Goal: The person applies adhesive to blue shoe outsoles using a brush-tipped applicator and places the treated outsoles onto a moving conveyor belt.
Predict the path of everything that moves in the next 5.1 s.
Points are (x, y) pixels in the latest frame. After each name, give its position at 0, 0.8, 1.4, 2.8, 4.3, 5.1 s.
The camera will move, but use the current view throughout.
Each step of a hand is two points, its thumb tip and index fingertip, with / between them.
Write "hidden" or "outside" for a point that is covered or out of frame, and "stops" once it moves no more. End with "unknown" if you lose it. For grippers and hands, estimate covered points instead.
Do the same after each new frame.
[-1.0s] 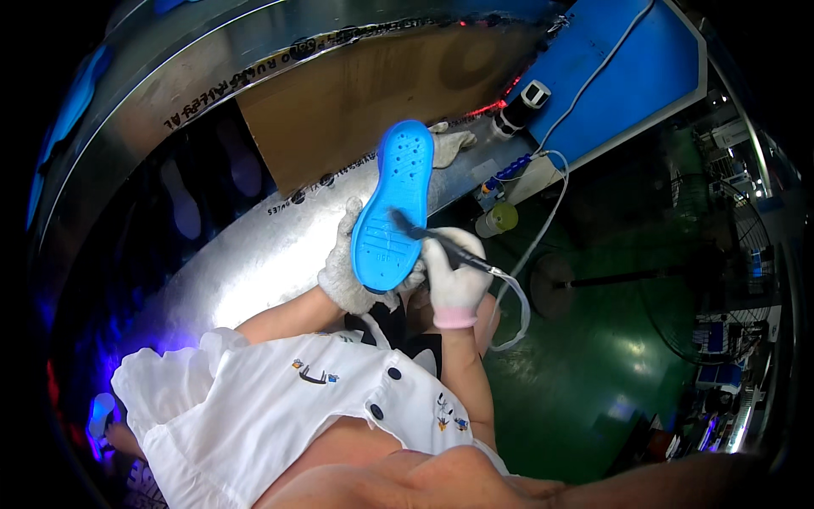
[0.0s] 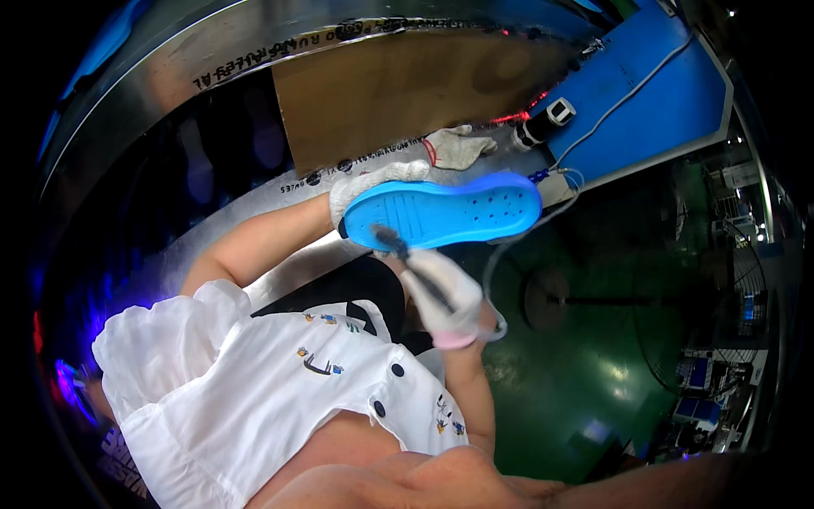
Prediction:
black brush applicator with hose: (417, 270) (438, 274) (433, 287) (449, 252) (405, 218) (399, 219)
left hand: (413, 170)/(438, 209) (431, 182)/(439, 220) (424, 171)/(438, 202) unknown
right hand: (404, 280)/(409, 266) (422, 284)/(429, 267) (431, 292)/(435, 277) (438, 261)/(449, 241) (392, 222)/(403, 210) (381, 228)/(389, 213)

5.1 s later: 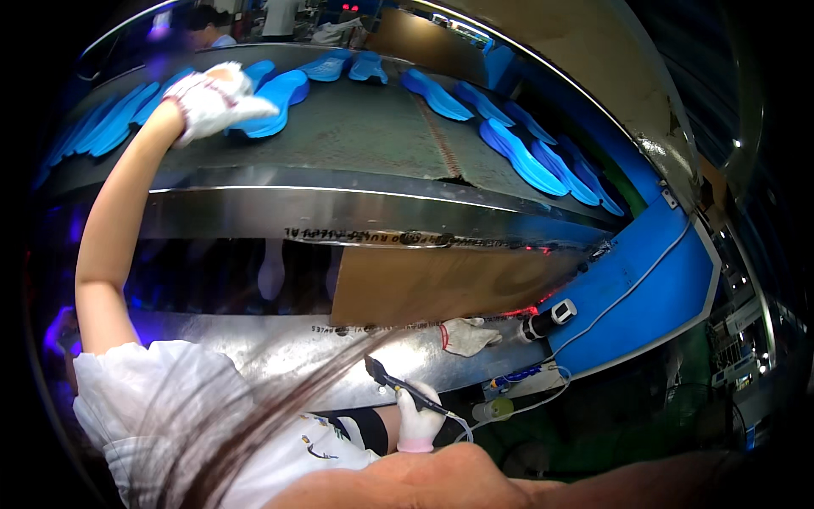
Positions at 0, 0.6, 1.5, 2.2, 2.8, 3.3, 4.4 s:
black brush applicator with hose: (407, 388) (452, 428) (452, 431) (448, 414) (405, 424) (422, 427) (408, 421)
blue shoe outsole: (248, 80) (268, 188) (392, 375) (421, 405) (423, 390) (427, 375) (421, 404)
left hand: (248, 113)/(224, 104) (288, 253)/(291, 244) (366, 350)/(400, 374) (380, 376)/(422, 410) (377, 365)/(426, 382) (378, 345)/(434, 364) (424, 362)/(432, 377)
right hand: (391, 391)/(399, 381) (459, 435)/(462, 427) (453, 435)/(459, 428) (439, 402)/(452, 399) (408, 416)/(420, 413) (407, 425)/(417, 420) (396, 428)/(404, 417)

